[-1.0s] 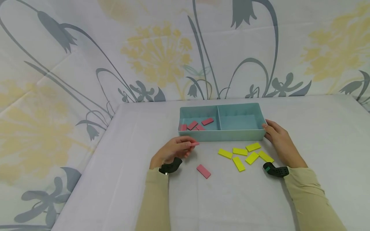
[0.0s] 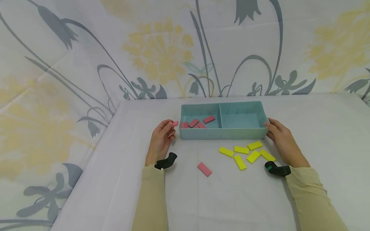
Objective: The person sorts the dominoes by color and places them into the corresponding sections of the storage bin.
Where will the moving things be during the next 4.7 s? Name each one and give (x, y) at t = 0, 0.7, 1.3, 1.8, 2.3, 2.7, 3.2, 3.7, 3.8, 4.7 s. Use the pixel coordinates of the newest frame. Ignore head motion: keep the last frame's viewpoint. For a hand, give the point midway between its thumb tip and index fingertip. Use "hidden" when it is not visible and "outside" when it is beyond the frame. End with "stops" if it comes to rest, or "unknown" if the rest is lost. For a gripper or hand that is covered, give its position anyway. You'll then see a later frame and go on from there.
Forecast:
pink domino: (175, 124) (173, 115) (173, 114) (179, 108) (185, 109) (187, 110) (187, 110) (191, 118) stops
left hand: (174, 122) (172, 114) (173, 114) (179, 111) (186, 112) (188, 113) (189, 113) (188, 113) (188, 113) (168, 114)

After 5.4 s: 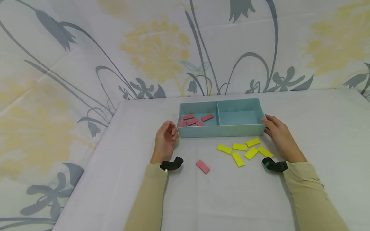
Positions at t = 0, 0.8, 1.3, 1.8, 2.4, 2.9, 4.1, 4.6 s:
left hand: (173, 124) (196, 146) (202, 149) (201, 151) (203, 152) (206, 163) stops

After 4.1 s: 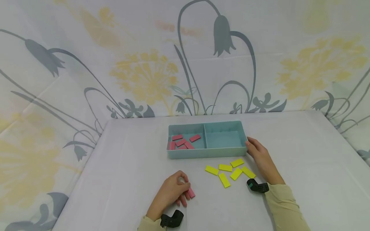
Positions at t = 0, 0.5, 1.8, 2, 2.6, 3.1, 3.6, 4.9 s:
pink domino: (190, 191) (191, 186) (188, 171) (190, 170) (190, 155) (189, 143) (194, 141) (198, 141)
left hand: (191, 183) (192, 181) (186, 171) (187, 169) (189, 158) (190, 148) (195, 145) (201, 141)

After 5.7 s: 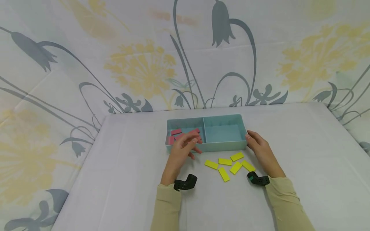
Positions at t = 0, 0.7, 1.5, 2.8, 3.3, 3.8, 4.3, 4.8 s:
yellow domino: (237, 157) (237, 157) (237, 157) (229, 164) (228, 166) (227, 165) (227, 164) (227, 160)
left hand: (199, 137) (159, 141) (170, 134) stops

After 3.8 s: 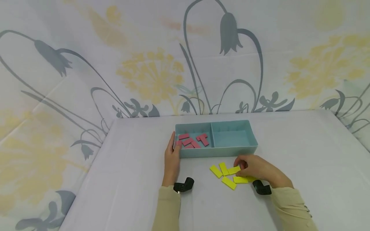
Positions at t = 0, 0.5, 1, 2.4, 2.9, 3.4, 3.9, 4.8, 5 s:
yellow domino: (234, 170) (234, 169) (234, 166) (234, 160) (235, 158) (235, 152) (238, 144) (239, 140) (240, 139)
right hand: (236, 169) (236, 169) (236, 167) (237, 156) (237, 154) (239, 150) (242, 141) (243, 139) (244, 138)

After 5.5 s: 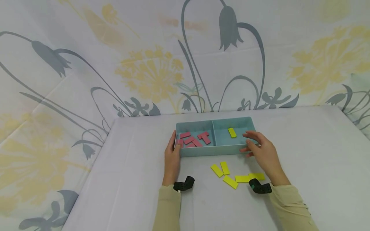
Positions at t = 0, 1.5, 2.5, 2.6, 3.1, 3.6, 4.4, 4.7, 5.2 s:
right hand: (247, 135) (247, 139) (228, 161) (228, 160) (226, 161) (222, 165) stops

